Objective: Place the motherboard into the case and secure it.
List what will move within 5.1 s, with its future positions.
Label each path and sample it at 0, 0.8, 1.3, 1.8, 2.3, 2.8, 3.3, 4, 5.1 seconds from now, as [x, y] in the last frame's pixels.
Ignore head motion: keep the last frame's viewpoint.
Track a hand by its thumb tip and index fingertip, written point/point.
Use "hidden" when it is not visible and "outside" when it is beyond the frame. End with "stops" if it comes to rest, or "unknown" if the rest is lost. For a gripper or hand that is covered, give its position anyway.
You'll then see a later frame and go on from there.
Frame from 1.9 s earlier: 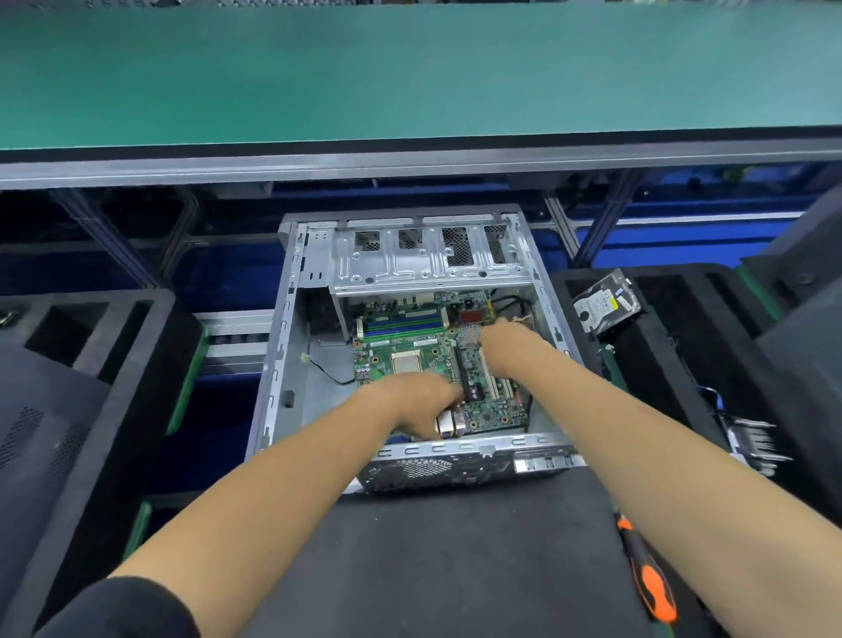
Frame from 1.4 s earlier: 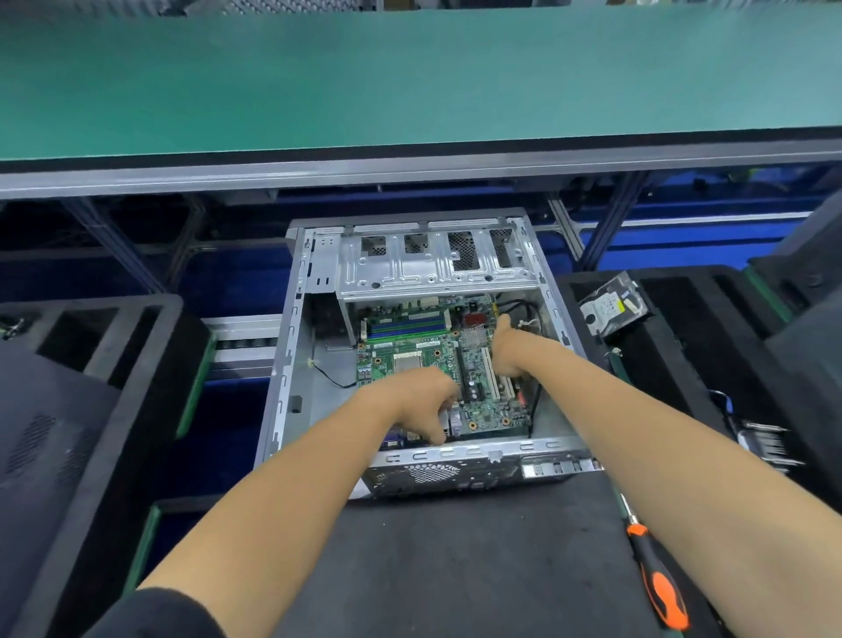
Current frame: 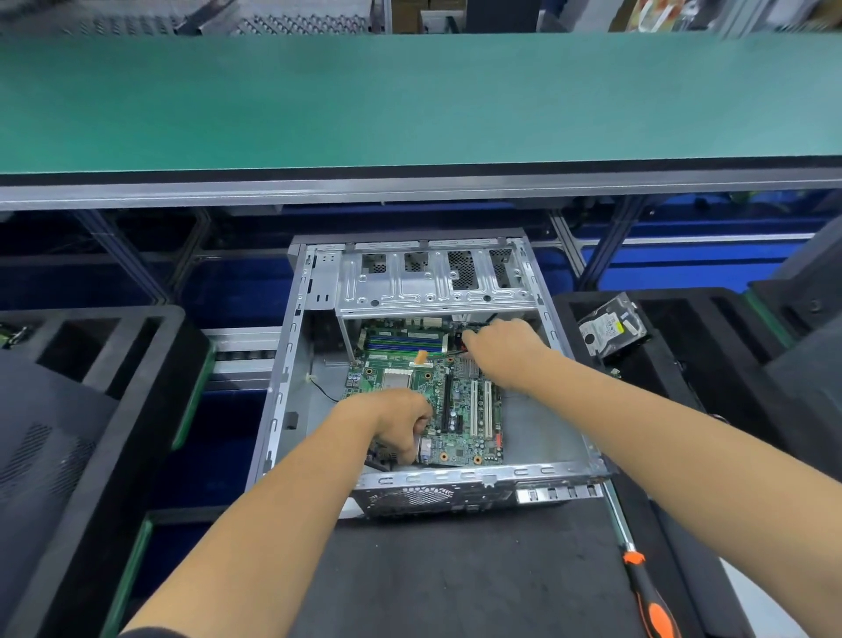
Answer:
green motherboard: [429, 393] [447, 401] [446, 397] [447, 399] [446, 399] [446, 399] [446, 388] [454, 409] [456, 411]
black cable with orange connector: [450, 354] [437, 344] [429, 332] [440, 354] [436, 343] [434, 342] [428, 329] [426, 352] [452, 338]
left hand: [403, 457]/[414, 431] [441, 386]/[425, 394] [398, 345]/[373, 344] [388, 367]/[365, 385] [379, 369]/[366, 376] [360, 381]/[372, 371] [368, 374]/[371, 374] [388, 394]/[385, 392] [364, 395]/[365, 396]
right hand: [482, 344]/[476, 332] [493, 341]/[478, 320] [465, 329]/[464, 321] [448, 371]/[464, 340] [446, 361]/[457, 345] [437, 362]/[458, 347] [437, 345]/[459, 343] [442, 369]/[452, 335] [438, 379]/[449, 338]

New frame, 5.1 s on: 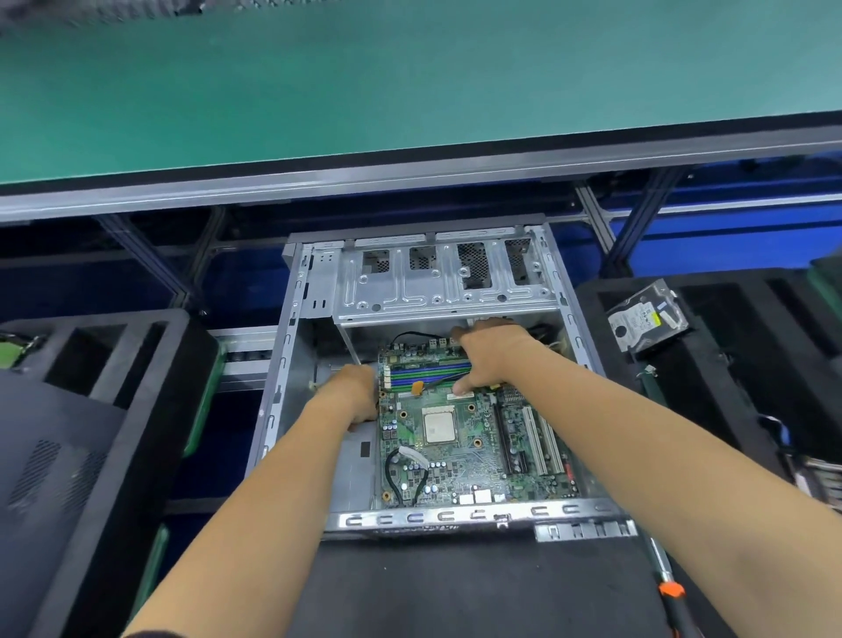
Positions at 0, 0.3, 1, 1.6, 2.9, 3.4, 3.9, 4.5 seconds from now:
black cable with orange connector: [450, 375] [457, 354] [464, 400] stops
thin black cable with white tag: [408, 334] [392, 329] [435, 347] [423, 353] [415, 339] [400, 384] [422, 390] [421, 425]
left hand: [370, 406]/[371, 407] [366, 363]/[367, 378] [420, 359]/[438, 368] [392, 357]/[423, 356] [406, 337]/[399, 361] [390, 360]/[385, 362] [408, 388]/[403, 402] [424, 346]/[406, 359]
right hand: [450, 387]/[462, 339] [445, 366]/[465, 335] [451, 337]/[463, 346] [459, 342]/[433, 334] [480, 338]/[486, 343] [483, 332]/[482, 343] [477, 330]/[484, 332] [468, 324]/[488, 325]

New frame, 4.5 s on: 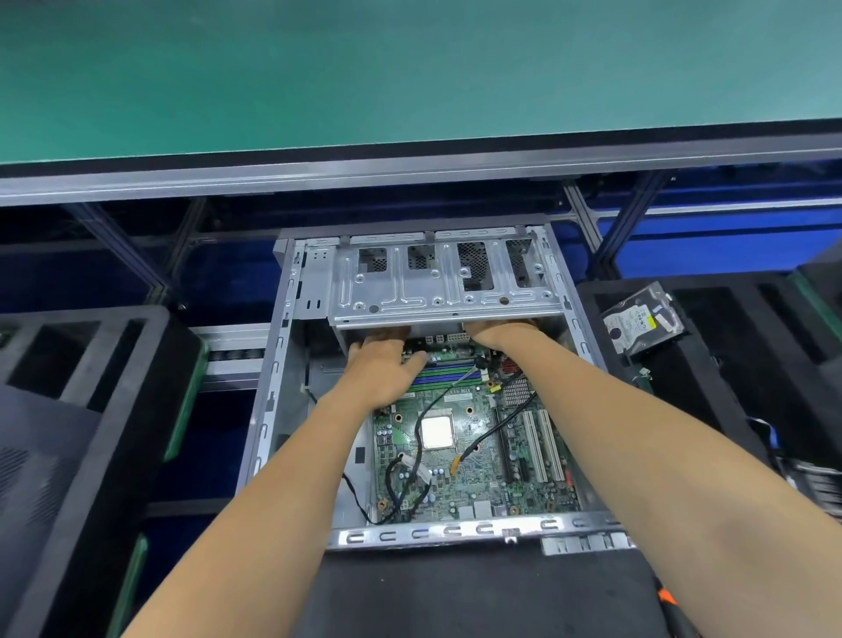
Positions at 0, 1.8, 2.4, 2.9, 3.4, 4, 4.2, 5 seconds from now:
black cable with orange connector: [493, 429] [516, 416] [513, 417] [552, 411] [487, 448] [506, 448] [510, 451] [423, 415]
left hand: [422, 348]/[402, 362] [429, 347]/[415, 345] [427, 352]/[410, 339] [425, 352]/[411, 339] [425, 353]/[412, 341] [521, 427]/[498, 418] [529, 449]/[501, 435] [392, 367]/[396, 373]
right hand: [467, 326]/[486, 327] [481, 287]/[474, 303] [476, 329]/[481, 323] [506, 345]/[494, 332] [478, 347]/[468, 337] [531, 346]/[511, 344] [526, 348]/[518, 350] [534, 362]/[544, 363]

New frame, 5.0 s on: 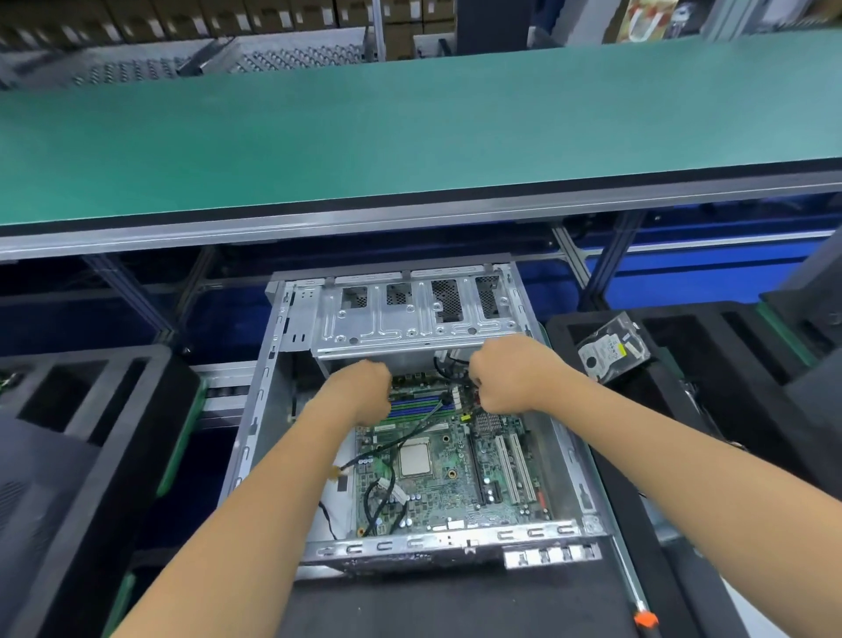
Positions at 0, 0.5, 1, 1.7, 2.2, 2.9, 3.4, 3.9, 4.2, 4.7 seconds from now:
black cable with orange connector: [401, 439] [436, 429] [436, 429] [457, 420] [425, 439] [433, 458] stops
black cable with yellow connector: [474, 409] [490, 404] [490, 404] [493, 389] [440, 424] [467, 434] stops
left hand: [371, 394]/[375, 399] [457, 388]/[419, 381] [453, 377]/[423, 377] [478, 361]/[479, 377] [435, 424]/[418, 416] [398, 378]/[375, 390] [419, 374]/[407, 380] [438, 473]/[445, 379] [440, 459]/[431, 384] [395, 411]/[361, 383]
right hand: [498, 384]/[504, 384] [502, 301]/[487, 313] [483, 295]/[476, 310] [474, 296]/[480, 310] [470, 301]/[472, 314] [467, 304]/[470, 318] [467, 307]/[471, 319] [464, 306]/[468, 320] [444, 378]/[456, 381] [463, 410]/[473, 373]

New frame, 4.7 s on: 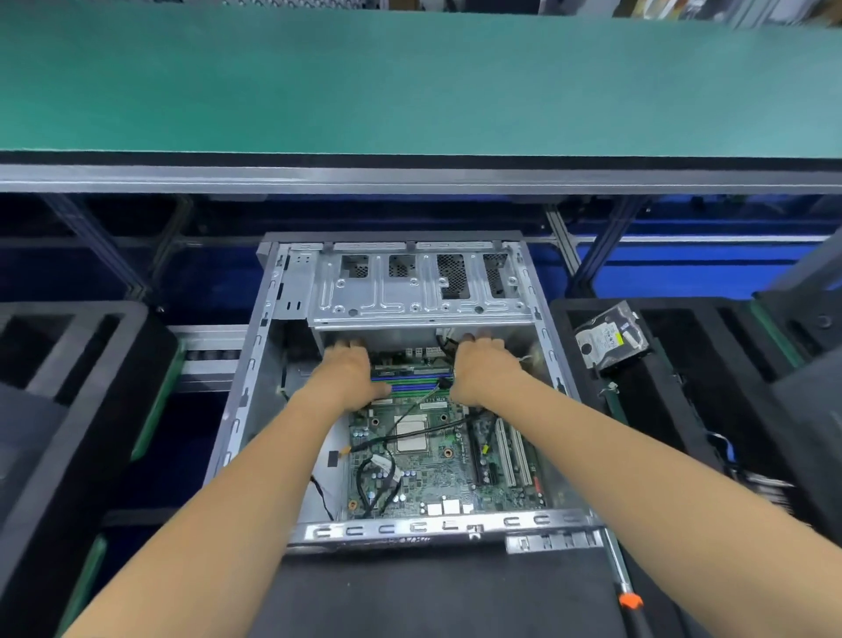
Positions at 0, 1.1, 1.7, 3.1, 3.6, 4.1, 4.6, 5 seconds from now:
left hand: [391, 386]/[356, 354] [379, 409]/[353, 400] [381, 412]/[354, 404] [388, 406]/[350, 365] [382, 394]/[377, 369] [329, 405]/[327, 392] [346, 407]/[338, 402] [373, 412]/[357, 410]
right hand: [462, 389]/[474, 352] [465, 420]/[504, 370] [469, 420]/[503, 374] [461, 429]/[515, 371] [463, 432]/[508, 381] [466, 381]/[466, 359] [415, 389]/[416, 366] [423, 383]/[420, 362]

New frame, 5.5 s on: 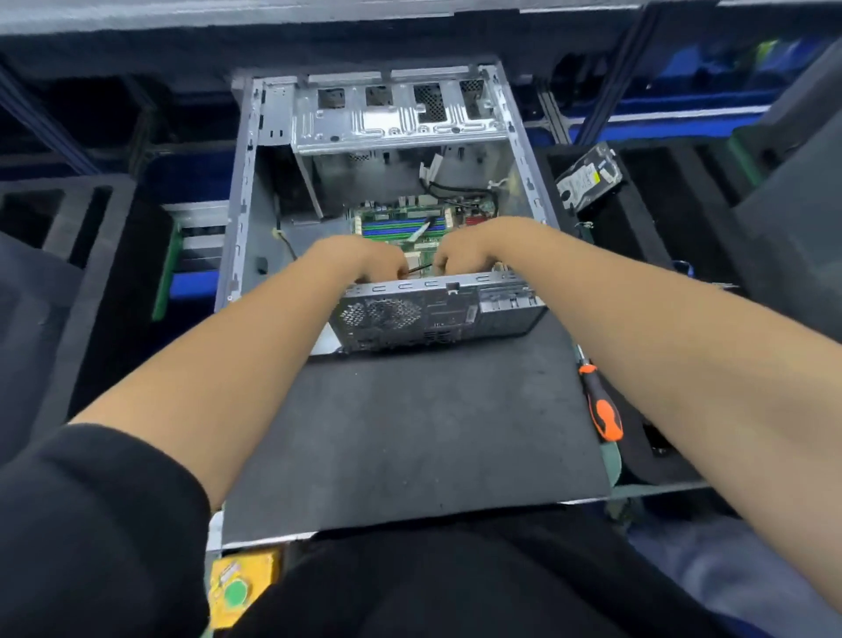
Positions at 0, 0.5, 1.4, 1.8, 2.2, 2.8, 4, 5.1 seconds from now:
left hand: [396, 290]/[398, 293] [376, 280]/[362, 288] [409, 257]/[398, 224] [409, 278]/[397, 238] [382, 254]/[359, 204] [385, 241]/[355, 188] [427, 279]/[425, 277] [390, 306]/[390, 312]
right hand: [446, 277]/[446, 283] [449, 283]/[453, 263] [448, 275]/[456, 279] [441, 260]/[433, 191] [425, 242]/[420, 190] [415, 242]/[421, 205] [449, 274]/[458, 277] [450, 298]/[457, 291]

